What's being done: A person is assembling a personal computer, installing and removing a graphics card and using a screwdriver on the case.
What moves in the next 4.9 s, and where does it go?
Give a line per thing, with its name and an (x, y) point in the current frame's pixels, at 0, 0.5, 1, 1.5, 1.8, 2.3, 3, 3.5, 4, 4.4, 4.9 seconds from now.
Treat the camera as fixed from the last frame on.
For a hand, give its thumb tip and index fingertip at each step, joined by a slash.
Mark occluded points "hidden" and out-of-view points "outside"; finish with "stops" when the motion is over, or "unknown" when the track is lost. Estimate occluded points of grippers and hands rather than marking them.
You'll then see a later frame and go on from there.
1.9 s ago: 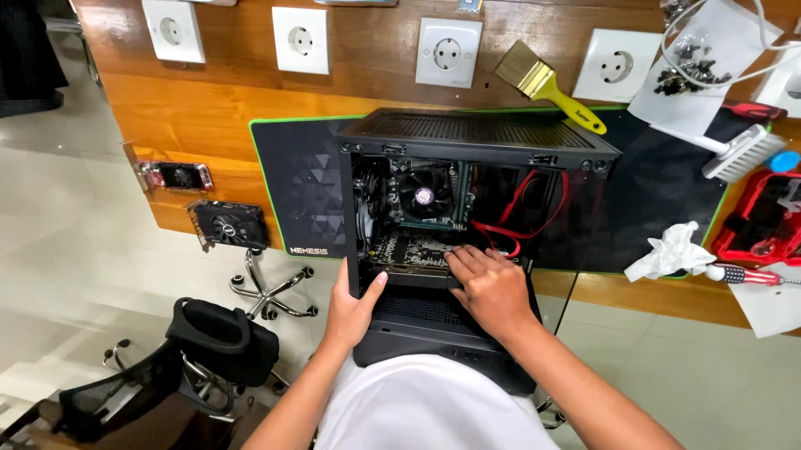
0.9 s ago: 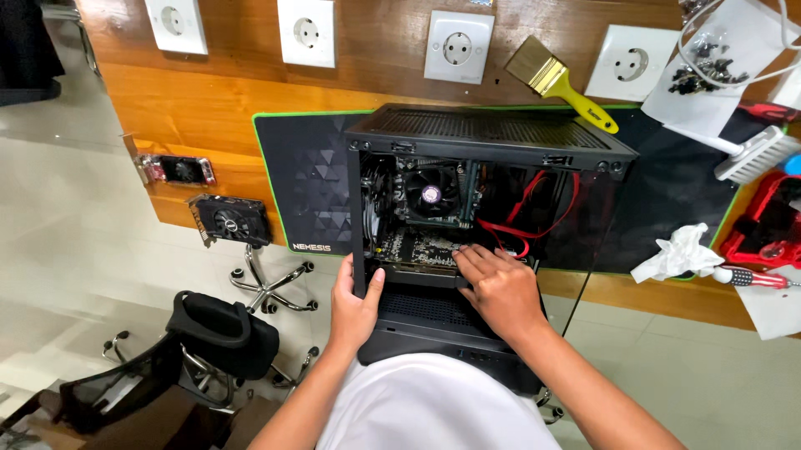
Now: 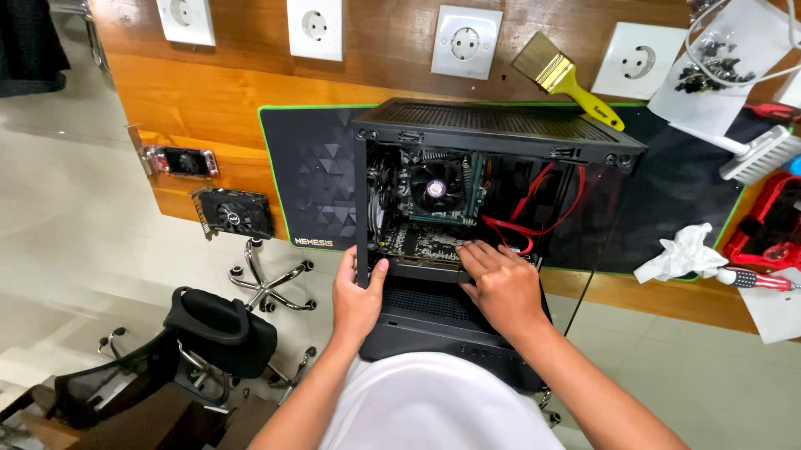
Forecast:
left hand: (384, 261)/(373, 249) (389, 304)/(341, 264) (386, 318)/(348, 276) (361, 241)/(379, 231) (356, 241)/(370, 235) (373, 236)/(383, 225) (376, 228)/(383, 218) (385, 219)/(385, 214) (382, 222)/(389, 221) (383, 223)/(389, 219) (375, 240)/(380, 216)
right hand: (466, 288)/(461, 252) (467, 287)/(463, 254) (470, 283)/(463, 254) (469, 279)/(463, 249) (468, 276)/(457, 243) (458, 283)/(446, 247) (453, 286)/(439, 242) (450, 280)/(437, 241) (447, 276)/(435, 241) (447, 277)/(436, 243) (442, 271)/(430, 243)

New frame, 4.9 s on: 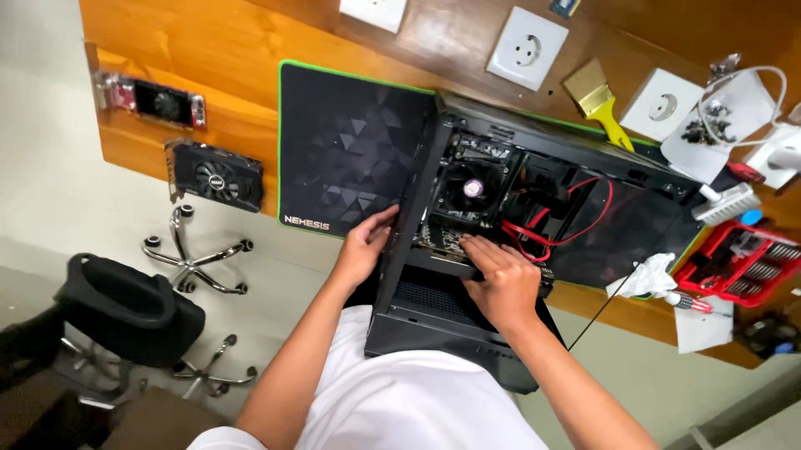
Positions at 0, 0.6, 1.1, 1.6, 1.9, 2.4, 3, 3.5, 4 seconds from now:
black dual-fan graphics card: (473, 251) (459, 251) (462, 254) (482, 267) (482, 267) (483, 267) (452, 282) (460, 284) (484, 331)
left hand: (389, 232)/(397, 207) (380, 242)/(388, 206) (382, 236)/(387, 205) (374, 240)/(379, 209) (372, 241)/(377, 210) (369, 240)/(376, 211) (369, 243)/(375, 213) (350, 261)/(362, 254) (343, 295)/(340, 266)
right hand: (464, 274)/(461, 244) (459, 276)/(457, 237) (452, 269)/(455, 239) (474, 273)/(476, 241) (469, 276)/(464, 248) (475, 281)/(476, 249) (444, 295)/(435, 259) (456, 303)/(462, 277) (487, 363)/(504, 344)

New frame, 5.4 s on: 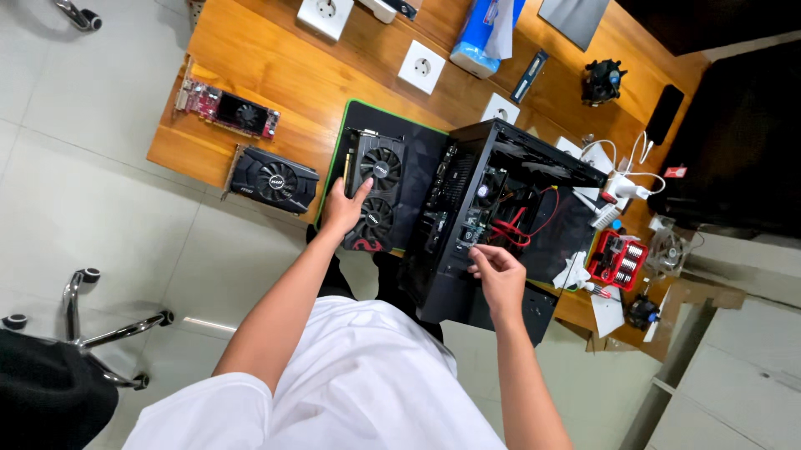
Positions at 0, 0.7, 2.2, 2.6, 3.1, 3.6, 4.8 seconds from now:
left hand: (367, 180)/(352, 191) (374, 213)/(346, 180) (442, 236)/(439, 228) (443, 236)/(444, 229) (433, 234)/(437, 230) (429, 235)/(435, 231) (433, 238)/(436, 220)
right hand: (472, 251)/(477, 245) (454, 233)/(455, 233) (454, 230)/(446, 225) (451, 232)/(443, 227) (437, 233)/(433, 226) stops

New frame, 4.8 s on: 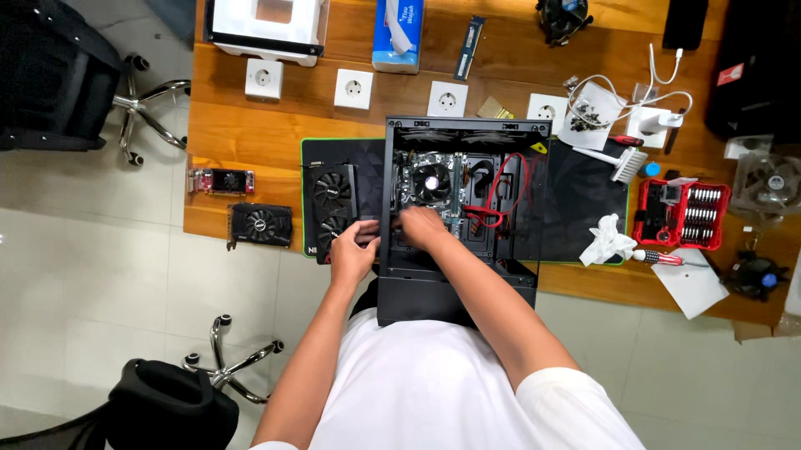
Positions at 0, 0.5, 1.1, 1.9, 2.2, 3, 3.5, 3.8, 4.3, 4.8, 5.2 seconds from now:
left hand: (381, 241)/(379, 223) (380, 242)/(381, 231) (380, 241)/(381, 230) (378, 240)/(381, 233) (377, 240)/(379, 233) (372, 240)/(378, 230) (389, 253)/(396, 236) stops

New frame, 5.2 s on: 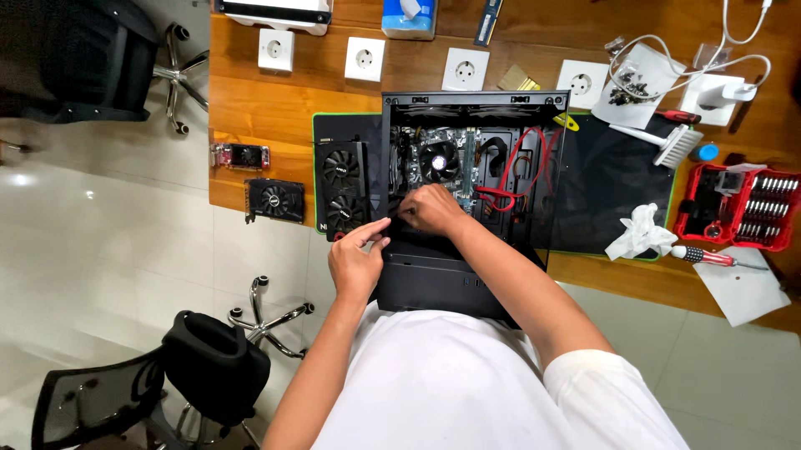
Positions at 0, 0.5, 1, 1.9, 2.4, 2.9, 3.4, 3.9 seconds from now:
black dual-fan graphics card: (344, 189) (344, 189) (344, 189) (344, 189) (344, 189) (344, 190) (356, 188) (370, 189)
thin black metal slot cover: hidden hidden hidden (577, 190) (620, 224) (613, 207) hidden hidden
left hand: (386, 241)/(389, 221) (385, 240)/(390, 221) (386, 240)/(389, 223) (387, 239)/(378, 214) (392, 231)/(384, 205) (338, 214)/(327, 199) (335, 190)/(328, 180) (337, 193)/(334, 181)
right hand: (402, 214)/(400, 213) (402, 219)/(400, 217) (398, 220)/(401, 217) (591, 190)/(616, 182) (618, 206)/(627, 204) (623, 192)/(633, 193) (320, 219)/(335, 194) (344, 199)/(378, 181)

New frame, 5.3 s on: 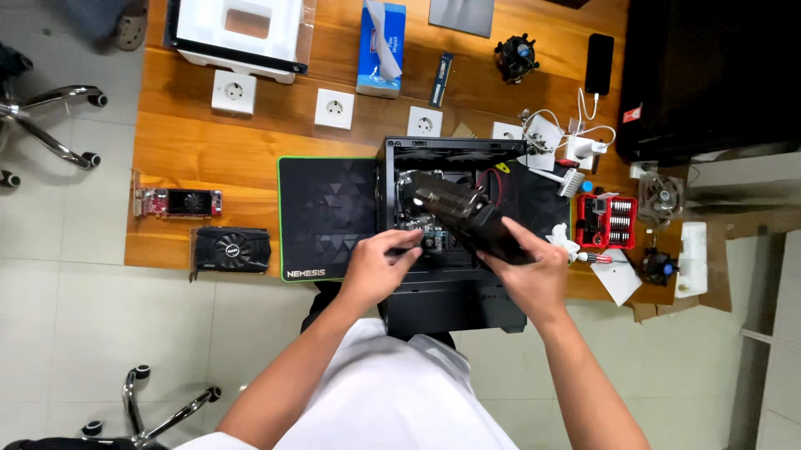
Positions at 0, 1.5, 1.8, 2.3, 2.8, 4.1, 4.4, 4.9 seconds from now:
black dual-fan graphics card: (466, 215) (444, 246) (450, 245) (441, 243) stops
left hand: (419, 253)/(421, 232) (399, 249)/(382, 232) (397, 247)/(381, 229) (379, 250)/(372, 238) (380, 252)/(376, 239) (379, 243)/(380, 237) (377, 245)/(379, 237) (375, 253)/(377, 245)
right hand: (483, 255)/(503, 219) (457, 263)/(443, 242) (463, 262)/(451, 240) (450, 263)/(437, 238) (446, 260)/(431, 238) stops

